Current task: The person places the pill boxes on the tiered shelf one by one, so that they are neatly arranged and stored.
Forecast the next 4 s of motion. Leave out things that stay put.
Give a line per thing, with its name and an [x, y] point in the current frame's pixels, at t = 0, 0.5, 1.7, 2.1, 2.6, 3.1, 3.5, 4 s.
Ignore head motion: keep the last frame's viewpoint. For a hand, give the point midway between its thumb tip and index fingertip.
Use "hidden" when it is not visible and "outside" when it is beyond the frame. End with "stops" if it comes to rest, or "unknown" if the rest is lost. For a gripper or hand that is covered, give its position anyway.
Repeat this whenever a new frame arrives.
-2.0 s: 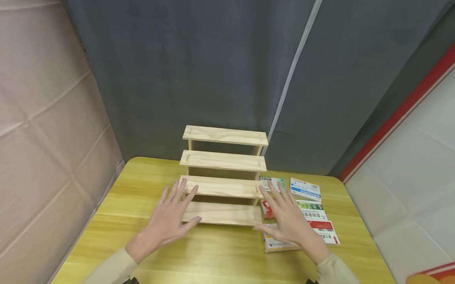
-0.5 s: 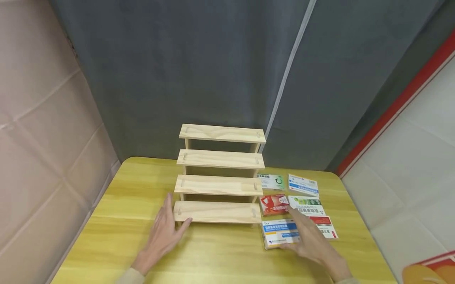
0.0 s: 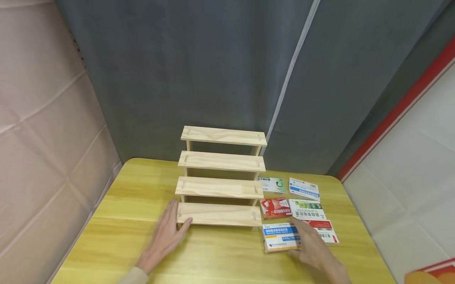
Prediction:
blue, white and yellow pill box: [282, 237] [282, 237] [285, 237] [292, 230] [293, 215] [285, 193] [279, 180] [266, 171]
right hand: [288, 238] [290, 237] [298, 240] [305, 234] [309, 222] [300, 201] [294, 189] [283, 177]

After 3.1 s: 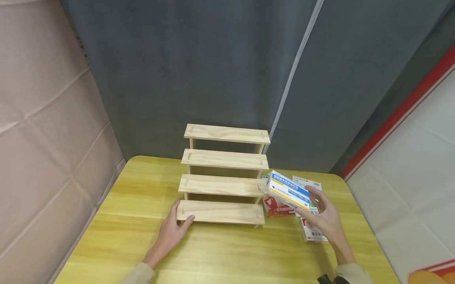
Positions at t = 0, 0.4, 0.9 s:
blue, white and yellow pill box: [289, 192] [282, 179] [270, 169]
right hand: [303, 200] [297, 187] [286, 176]

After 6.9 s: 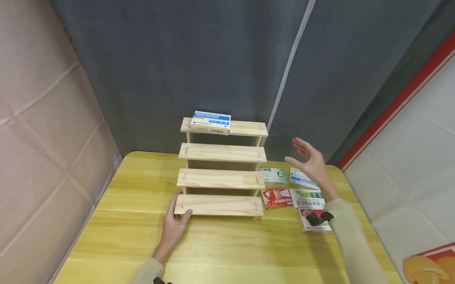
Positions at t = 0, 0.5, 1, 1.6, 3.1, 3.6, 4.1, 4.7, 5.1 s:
right hand: [292, 149] [301, 158] [300, 171] [314, 183] [326, 214] [328, 221] [329, 226] stops

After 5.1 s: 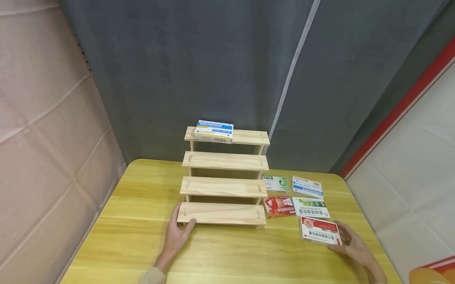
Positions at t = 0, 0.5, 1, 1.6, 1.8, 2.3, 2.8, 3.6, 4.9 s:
white pill box with red band: [321, 230] [321, 230] [324, 224] [323, 212] [321, 207] [314, 199] [316, 191] [310, 181] [303, 166]
right hand: [333, 236] [336, 236] [339, 231] [338, 220] [336, 216] [328, 208] [330, 202] [326, 191] [318, 176]

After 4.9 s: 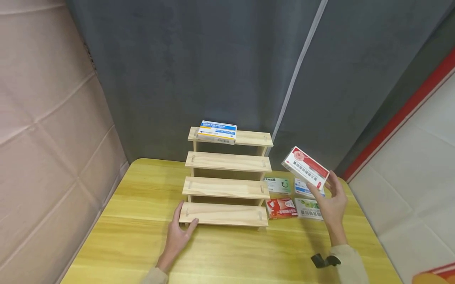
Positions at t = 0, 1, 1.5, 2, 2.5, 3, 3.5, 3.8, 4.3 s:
white pill box with red band: [306, 168] [296, 157] [291, 151] [284, 149] [277, 145] [270, 140] [262, 137] [259, 134] [255, 137]
right hand: [321, 178] [312, 166] [306, 159] [301, 156] [293, 151] [284, 144] [276, 140] [273, 137] [270, 138]

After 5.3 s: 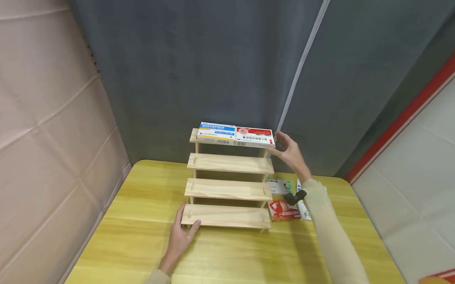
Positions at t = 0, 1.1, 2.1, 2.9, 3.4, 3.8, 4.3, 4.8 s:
right hand: [273, 140] [301, 159] [319, 179] [324, 196] [325, 204] [325, 209] [325, 211] [323, 216]

